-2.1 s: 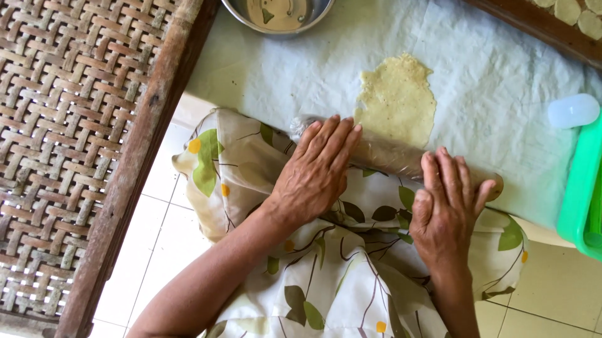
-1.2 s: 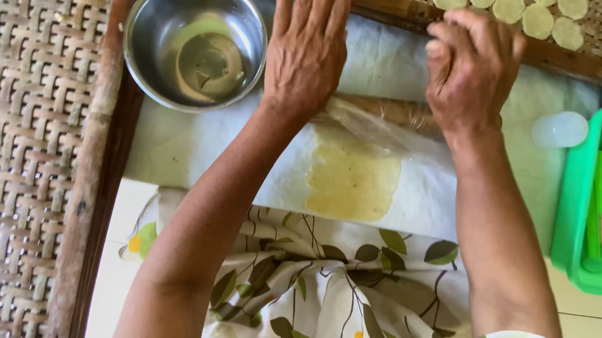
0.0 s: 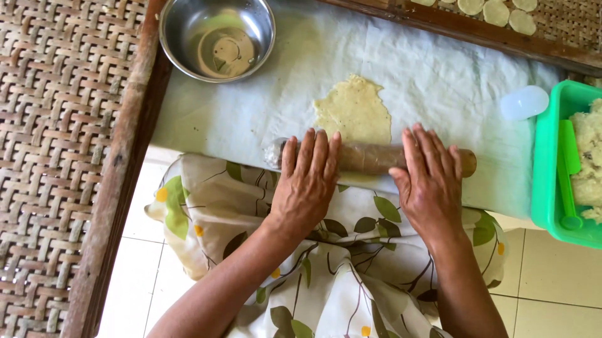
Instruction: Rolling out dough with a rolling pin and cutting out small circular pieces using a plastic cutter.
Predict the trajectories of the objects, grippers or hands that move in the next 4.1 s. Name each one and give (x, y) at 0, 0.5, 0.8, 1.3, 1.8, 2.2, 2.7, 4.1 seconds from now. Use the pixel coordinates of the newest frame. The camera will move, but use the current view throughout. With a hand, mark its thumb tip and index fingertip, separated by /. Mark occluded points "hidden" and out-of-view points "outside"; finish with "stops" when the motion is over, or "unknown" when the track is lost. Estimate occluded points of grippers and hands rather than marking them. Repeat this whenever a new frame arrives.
plastic-wrapped wooden rolling pin: (371, 158) (362, 191) (452, 149) (494, 156) (500, 168) (491, 157) (490, 162) (490, 162)
small translucent plastic cutter cup: (524, 102) (524, 102) (524, 102) (524, 102) (524, 102) (524, 102) (525, 126) (337, 130)
left hand: (337, 176)/(331, 133) (317, 187)/(335, 157) (305, 194)/(346, 159) (299, 194)/(335, 160) (294, 182)/(318, 156) (300, 151)/(334, 128) (310, 132)/(330, 112) (363, 253)/(367, 246)
right hand: (392, 166)/(406, 130) (382, 203)/(388, 160) (449, 189)/(483, 159) (477, 180)/(530, 164) (486, 195)/(547, 170) (480, 192)/(523, 154) (528, 151)/(525, 108) (356, 151)/(344, 110)

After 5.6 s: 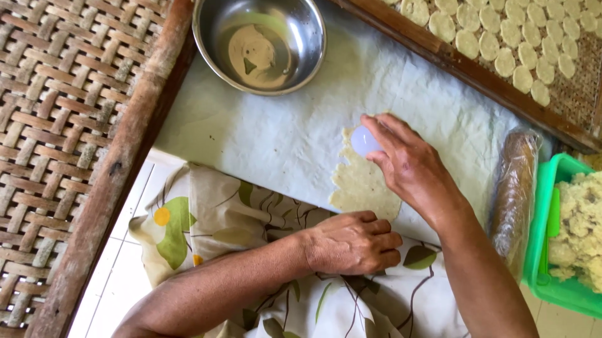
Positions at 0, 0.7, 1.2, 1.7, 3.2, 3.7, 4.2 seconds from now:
small translucent plastic cutter cup: (366, 141) (365, 143) (370, 139) (418, 154) (398, 149) stops
left hand: (375, 262)/(384, 256) (377, 264)/(383, 256) (378, 263)/(384, 255) (380, 271)/(381, 263) (378, 267)/(380, 261) (380, 269)/(382, 262) (382, 273)/(385, 266)
right hand: (373, 152)/(366, 116) (369, 156)/(364, 120) (364, 153)/(375, 112) (413, 173)/(420, 131) (398, 161)/(401, 123) (394, 159)/(408, 122) (404, 163)/(393, 130)

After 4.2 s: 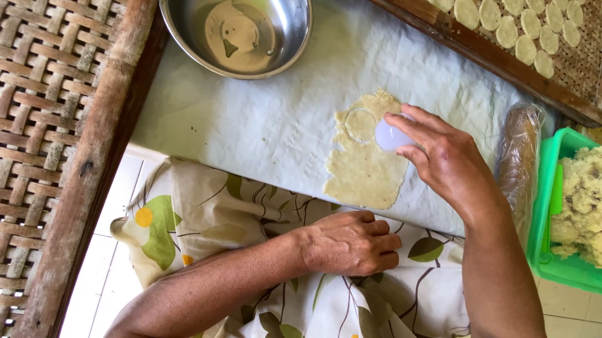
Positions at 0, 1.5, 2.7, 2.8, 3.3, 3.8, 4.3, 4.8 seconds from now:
small translucent plastic cutter cup: (393, 133) (351, 155) (356, 159) (356, 157) (425, 137) (396, 168) (390, 162) (389, 159)
right hand: (399, 151)/(388, 117) (360, 173)/(346, 139) (365, 179)/(347, 144) (365, 178)/(350, 139) (415, 165)/(423, 112) (397, 192)/(396, 147) (390, 183)/(391, 138) (389, 180)/(388, 135)

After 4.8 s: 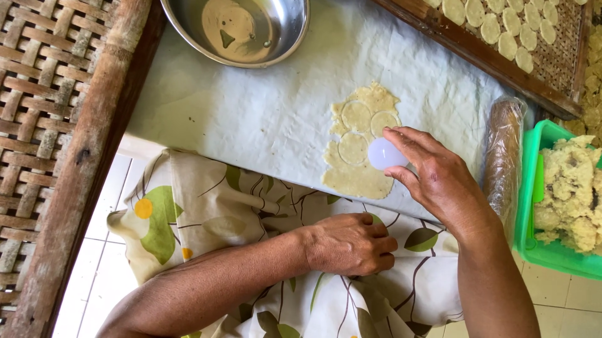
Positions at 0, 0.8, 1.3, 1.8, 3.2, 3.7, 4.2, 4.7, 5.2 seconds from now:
small translucent plastic cutter cup: (386, 154) (390, 155) (385, 157) (386, 157) (408, 167) (370, 183) (362, 180) stops
left hand: (372, 264)/(371, 258) (371, 264)/(369, 257) (370, 264)/(369, 258) (372, 264)/(368, 258) (363, 266)/(367, 260) (362, 267)/(363, 262) stops
right hand: (386, 174)/(385, 130) (392, 176)/(386, 138) (388, 178)/(382, 138) (388, 177)/(383, 137) (407, 192)/(412, 147) (373, 206)/(370, 166) (364, 201)/(358, 162) (368, 205)/(363, 163) (364, 206)/(365, 162)

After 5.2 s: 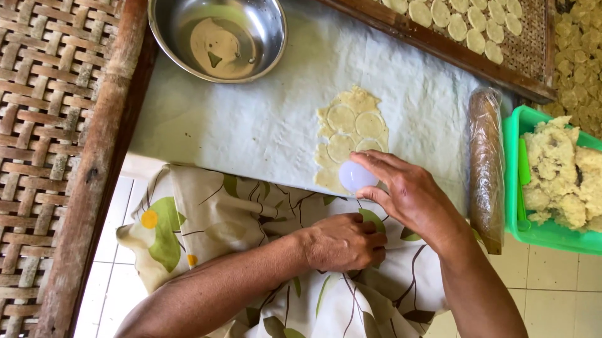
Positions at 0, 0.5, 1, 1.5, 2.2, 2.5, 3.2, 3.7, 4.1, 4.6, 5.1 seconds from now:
small translucent plastic cutter cup: (357, 176) (356, 175) (402, 140) (429, 134) (432, 128) stops
jagged dough scrap: hidden hidden hidden (358, 99) (345, 95) (343, 91) (379, 68) (371, 74) stops
left hand: (363, 259)/(365, 255) (362, 259)/(365, 254) (362, 256)/(364, 251) (363, 263)/(367, 261) (330, 85)/(367, 77) (315, 94)/(350, 84) (313, 109)/(338, 82) (316, 119)/(335, 95) (311, 139)/(332, 107) (307, 179)/(332, 145) (336, 179)/(335, 169)
right hand: (359, 196)/(353, 154) (364, 195)/(348, 158) (399, 163)/(397, 121) (430, 147)/(433, 102) (354, 101)/(354, 81) (363, 87)/(365, 67) (399, 71)/(396, 48) (419, 77)/(413, 52) (423, 90)/(414, 67) (426, 95)/(415, 73) (424, 97)/(418, 76)

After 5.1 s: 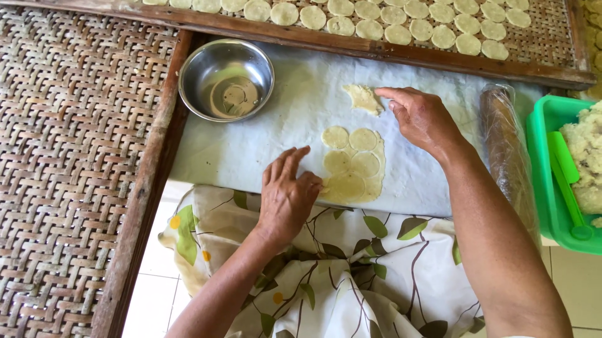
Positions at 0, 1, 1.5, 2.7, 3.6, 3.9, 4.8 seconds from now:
small dough scrap: (326, 188) (338, 123) (376, 85) (328, 84) stops
left hand: (318, 188)/(316, 179) (327, 128)/(325, 94) (308, 115)/(318, 78) (290, 112)/(306, 91) (297, 115)/(312, 96) stops
right hand: (391, 106)/(378, 90) (353, 115)/(335, 107) (376, 86)/(365, 70) (389, 110)/(356, 95) (374, 156)/(339, 152) (371, 153)/(337, 143) (378, 154)/(334, 151)

